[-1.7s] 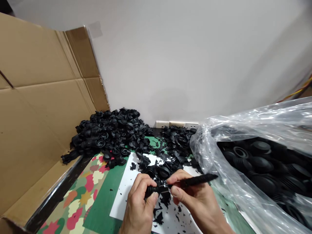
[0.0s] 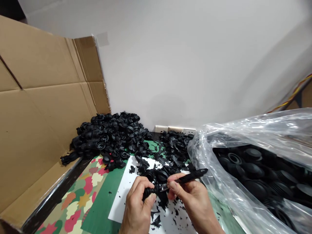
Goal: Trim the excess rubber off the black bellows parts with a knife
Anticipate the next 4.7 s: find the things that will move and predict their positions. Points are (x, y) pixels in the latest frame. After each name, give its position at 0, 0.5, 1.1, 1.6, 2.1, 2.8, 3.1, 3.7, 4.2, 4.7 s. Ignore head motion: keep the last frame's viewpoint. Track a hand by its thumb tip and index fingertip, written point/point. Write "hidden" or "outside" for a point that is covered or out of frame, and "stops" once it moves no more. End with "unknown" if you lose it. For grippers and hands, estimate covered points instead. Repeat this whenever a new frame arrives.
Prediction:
black-handled trimming knife: (187, 178) (186, 178) (174, 182) (188, 179) (185, 182) (186, 176) (184, 180) (182, 184) (178, 180) (179, 179)
black rubber bellows: (151, 192) (151, 189) (153, 192) (150, 191) (150, 193) (150, 192) (151, 191) (150, 194) (150, 196) (144, 187)
left hand: (151, 194)/(155, 191) (152, 192)/(155, 188) (157, 192)/(157, 188) (153, 191)/(155, 191) (154, 191)/(157, 193) (152, 192)/(155, 190) (154, 195)/(155, 186) (156, 198)/(153, 191) (153, 196)/(153, 193) (147, 190)/(146, 184)
right hand: (168, 178)/(169, 180) (167, 179)/(167, 183) (160, 189)/(163, 198) (171, 178)/(170, 178) (164, 184)/(166, 185) (172, 176)/(171, 183) (170, 181)/(167, 182) (162, 186)/(163, 185) (162, 182)/(162, 194) (167, 177)/(164, 182)

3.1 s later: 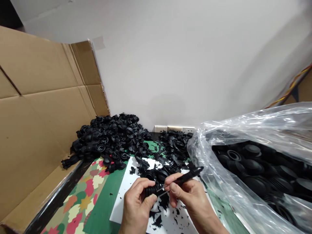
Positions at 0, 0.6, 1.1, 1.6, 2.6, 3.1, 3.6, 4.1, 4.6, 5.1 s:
black-handled trimming knife: (183, 179) (181, 183) (177, 179) (179, 179) (170, 171) (176, 173) (173, 177) (172, 178) stops
black rubber bellows: (152, 191) (151, 195) (150, 196) (144, 188) (152, 187) (149, 177) (154, 176) (155, 184) stops
left hand: (154, 196)/(155, 186) (157, 199)/(153, 191) (153, 196)/(153, 193) (148, 190)/(146, 185) (148, 188)/(155, 185) (145, 165)/(147, 172) (154, 176)/(150, 174) (160, 193)/(159, 174) (159, 191)/(157, 176) (157, 189)/(153, 176)
right hand: (168, 181)/(166, 182) (161, 186)/(162, 185) (161, 182)/(162, 194) (166, 177)/(163, 182) (169, 179)/(166, 182) (167, 176)/(164, 178) (159, 179)/(162, 185) (158, 179)/(158, 189) (160, 179)/(160, 190) (160, 178)/(161, 190)

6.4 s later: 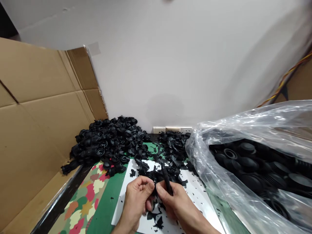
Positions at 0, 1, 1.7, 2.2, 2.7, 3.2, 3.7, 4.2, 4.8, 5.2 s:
black-handled trimming knife: (167, 180) (174, 174) (212, 165) (217, 167) (188, 163) (162, 173) (175, 164) (183, 167) (179, 167) (182, 154)
black rubber bellows: (155, 190) (161, 188) (190, 155) hidden hidden hidden hidden hidden hidden hidden
black rubber bellows: hidden hidden hidden (165, 178) (155, 169) (153, 173) (151, 172) (150, 172) (152, 173) (160, 184)
left hand: (155, 179)/(154, 186) (160, 185)/(159, 186) (149, 171)/(146, 161) (164, 187)/(167, 183) (156, 163)/(150, 172) (163, 173)/(153, 182) (154, 168)/(151, 180) (153, 168)/(151, 179) (154, 169)/(154, 179) (157, 174)/(158, 186)
right hand: (154, 182)/(159, 194) (165, 175)/(170, 189) (201, 160)/(199, 165) (203, 162)/(201, 166) (173, 164)/(174, 169) (166, 179)/(164, 180) (165, 164)/(163, 168) (165, 167)/(165, 166) (162, 168)/(162, 168) (173, 152)/(171, 156)

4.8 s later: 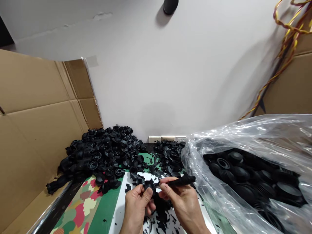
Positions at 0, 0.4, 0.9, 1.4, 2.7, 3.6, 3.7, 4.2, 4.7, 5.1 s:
black-handled trimming knife: (178, 182) (180, 167) (179, 180) (185, 177) (177, 172) (159, 201) (157, 207) (168, 170) (179, 181) (168, 191)
black rubber bellows: (150, 189) (158, 203) (154, 195) (154, 194) (153, 194) (152, 192) (153, 194) (159, 199) (151, 190) (146, 185)
left hand: (152, 185)/(152, 196) (155, 191)/(156, 204) (153, 186)/(153, 199) (153, 186)/(154, 195) (158, 197)/(157, 204) (154, 197)/(157, 203) (152, 197)/(157, 206) (156, 201)/(160, 206) (155, 193)/(154, 196) (146, 182)/(142, 182)
right hand: (161, 183)/(160, 182) (171, 165)/(169, 169) (168, 181)/(168, 187) (174, 176)/(177, 184) (169, 165)/(170, 174) (166, 195)/(157, 195) (166, 196)/(158, 199) (170, 175)/(168, 175) (170, 177)/(167, 178) (158, 188)/(156, 185)

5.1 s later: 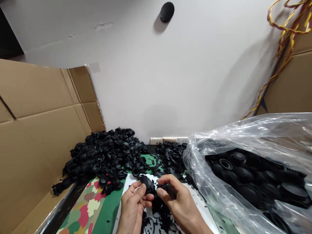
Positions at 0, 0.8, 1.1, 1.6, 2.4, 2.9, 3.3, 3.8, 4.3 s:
black-handled trimming knife: (170, 191) (167, 195) (160, 189) (173, 181) (163, 209) (180, 179) (178, 180) (176, 178) (185, 176)
black rubber bellows: (148, 186) (153, 194) (152, 194) (154, 190) (154, 194) (152, 191) (149, 185) (148, 186) (151, 185)
left hand: (148, 183)/(144, 182) (156, 190)/(153, 187) (156, 194)/(153, 194) (154, 189)/(154, 180) (158, 193)/(155, 185) (154, 191)/(155, 181) (145, 182)/(149, 176) (144, 180)/(148, 173) (149, 185)/(147, 175)
right hand: (160, 188)/(159, 185) (160, 188)/(156, 196) (158, 184)/(157, 187) (165, 175)/(166, 185) (164, 193)/(159, 198) (172, 172)/(178, 185) (168, 176)/(168, 183) (169, 173)/(169, 188) (167, 176)/(168, 175)

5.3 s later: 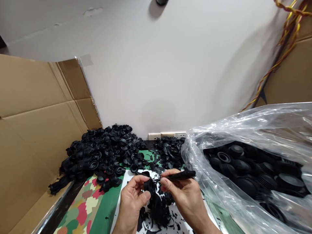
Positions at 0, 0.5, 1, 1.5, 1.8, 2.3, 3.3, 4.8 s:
black-handled trimming knife: (177, 176) (165, 188) (183, 171) (183, 169) (185, 171) (186, 176) (184, 179) (173, 184)
black rubber bellows: (149, 187) (124, 173) (139, 178) (144, 181) (146, 183) (148, 184) (148, 183) (149, 186)
left hand: (152, 190)/(147, 179) (130, 176)/(123, 171) (141, 179)/(137, 173) (145, 183)/(142, 175) (147, 185)/(144, 176) (150, 186)/(146, 177) (149, 187)/(145, 176) (150, 185)/(149, 177)
right hand: (162, 177)/(163, 177) (154, 195)/(156, 199) (168, 171)/(169, 172) (168, 171)/(169, 172) (169, 172)/(170, 172) (170, 176)/(171, 177) (167, 180)/(168, 182) (159, 190)/(159, 194)

